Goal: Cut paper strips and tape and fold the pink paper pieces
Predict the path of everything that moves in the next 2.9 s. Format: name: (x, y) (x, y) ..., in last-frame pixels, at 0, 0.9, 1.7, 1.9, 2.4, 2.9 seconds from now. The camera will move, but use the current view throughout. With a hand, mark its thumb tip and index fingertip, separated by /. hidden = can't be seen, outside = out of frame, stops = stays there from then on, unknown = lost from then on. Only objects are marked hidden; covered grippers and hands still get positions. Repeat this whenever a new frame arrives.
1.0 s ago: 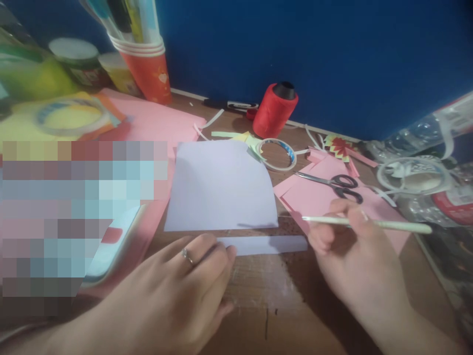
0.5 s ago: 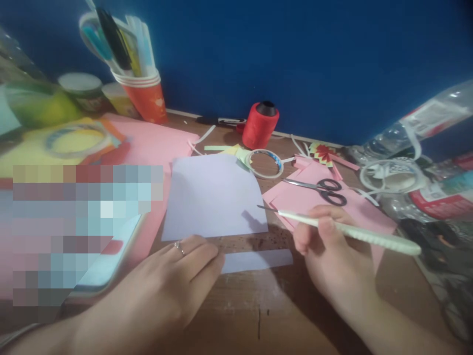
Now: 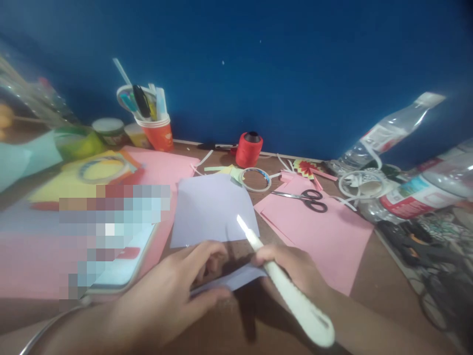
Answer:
white utility knife: (281, 279) (291, 273) (281, 270) (251, 293) (300, 298) (314, 238)
lavender paper strip: (229, 282) (230, 262) (239, 258) (233, 251) (237, 258) (238, 254)
left hand: (216, 278)/(222, 271) (210, 258)/(215, 253) (219, 316)/(235, 271) (218, 320)/(234, 273) (218, 316)/(233, 263) (219, 317)/(234, 260)
right hand: (261, 268)/(258, 269) (268, 255)/(266, 256) (262, 264)/(255, 258) (243, 303)/(232, 288) (289, 305)/(281, 285) (307, 228)/(286, 236)

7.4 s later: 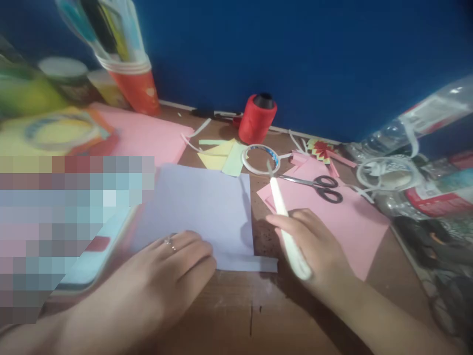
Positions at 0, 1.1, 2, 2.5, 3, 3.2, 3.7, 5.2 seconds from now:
white utility knife: (285, 224) hidden hidden hidden hidden hidden hidden (314, 213)
lavender paper strip: (225, 262) hidden hidden hidden hidden hidden hidden (222, 223)

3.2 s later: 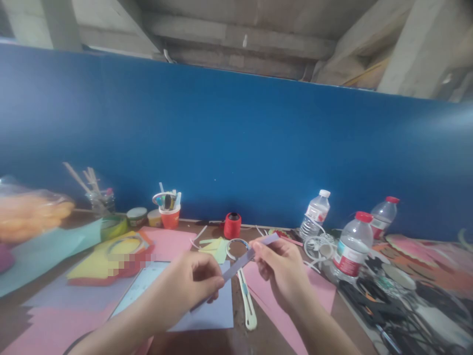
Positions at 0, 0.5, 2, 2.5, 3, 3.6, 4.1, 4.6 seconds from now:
white utility knife: (246, 297) (246, 297) (257, 274) (261, 275) (260, 278) (261, 274) (258, 275) (257, 276)
lavender paper strip: (235, 268) (208, 246) (218, 292) stops
left hand: (222, 280)/(216, 291) (185, 226)/(180, 231) (235, 313)/(229, 334) stops
right hand: (252, 243)/(251, 249) (252, 266)/(254, 275) (255, 268)/(254, 284) (260, 264)/(261, 293) (257, 267)/(251, 279) (258, 265)/(258, 282) (260, 267)/(254, 284) (256, 270)/(253, 285)

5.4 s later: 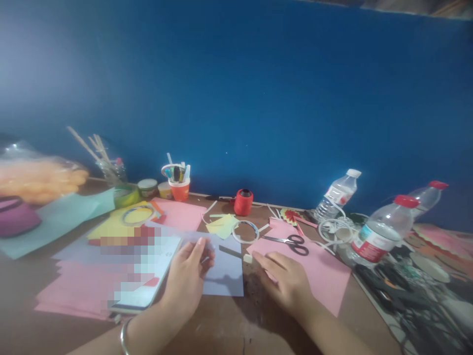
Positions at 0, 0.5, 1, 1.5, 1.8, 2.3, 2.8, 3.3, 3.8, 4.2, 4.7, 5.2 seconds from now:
lavender paper strip: (206, 250) (206, 251) (206, 251) (207, 249) (206, 249) (202, 251) (198, 250) (196, 249) (194, 250) (189, 250) stops
left hand: (206, 239)/(208, 246) (206, 239)/(210, 245) (207, 239)/(210, 245) (215, 246)/(214, 255) (220, 249)/(218, 256) (225, 255)/(225, 263) (226, 256)/(224, 268) (226, 258)/(224, 271) (226, 258)/(222, 271) (226, 258)/(222, 268) (227, 258)/(221, 266) (225, 257)/(221, 261)

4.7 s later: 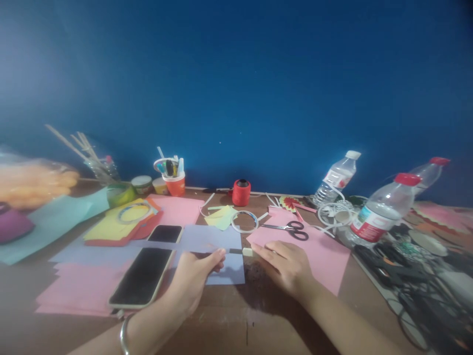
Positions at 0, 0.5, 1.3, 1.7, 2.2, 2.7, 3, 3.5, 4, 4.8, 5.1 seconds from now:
white utility knife: (254, 253) (255, 253) (246, 258) (247, 258) (246, 259) (248, 257) (250, 257) (246, 256) (243, 256) (245, 258) (247, 257)
lavender paper strip: (183, 248) (183, 246) (186, 250) (186, 251) (186, 253) (186, 251) (186, 254) (184, 242) (184, 239) (190, 239) (192, 232)
left hand: (225, 249)/(220, 257) (223, 248)/(220, 253) (229, 253)/(225, 260) (229, 253)/(224, 263) (230, 255)/(225, 264) (230, 255)/(225, 264) (230, 256)/(225, 266) (226, 250)/(222, 260) (226, 249)/(225, 257) (230, 252)/(228, 266) (229, 252)/(225, 263)
right hand: (261, 257)/(253, 246) (262, 256)/(254, 245) (253, 262)/(247, 249) stops

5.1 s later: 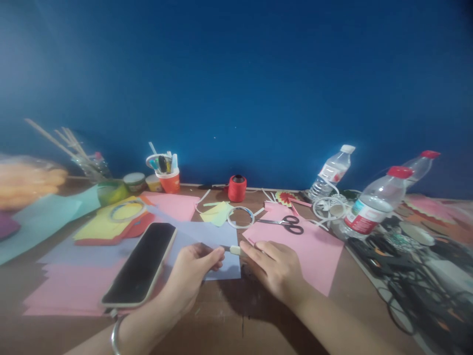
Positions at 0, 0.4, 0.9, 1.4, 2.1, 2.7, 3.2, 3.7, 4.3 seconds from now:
white utility knife: (242, 252) (243, 251) (252, 238) (267, 237) (255, 249) (256, 250) (263, 242) (250, 251) (249, 246)
lavender paper strip: (186, 230) (183, 238) (201, 232) (207, 243) (227, 255) (232, 253) (226, 237) (198, 222) (207, 228)
left hand: (224, 248)/(220, 260) (224, 248)/(224, 251) (208, 242)/(208, 249) (201, 244)/(202, 251) (222, 254)/(221, 261) (230, 253)/(230, 253) (241, 245)/(241, 252) (209, 224)/(207, 226) (211, 228)/(211, 227)
right hand: (249, 258)/(242, 245) (250, 258)/(243, 245) (256, 243)/(253, 235) (253, 239)/(251, 235) (243, 261)/(240, 253) (244, 258)/(243, 259) (250, 245)/(248, 249) (253, 256)/(244, 243) (251, 251)/(245, 237)

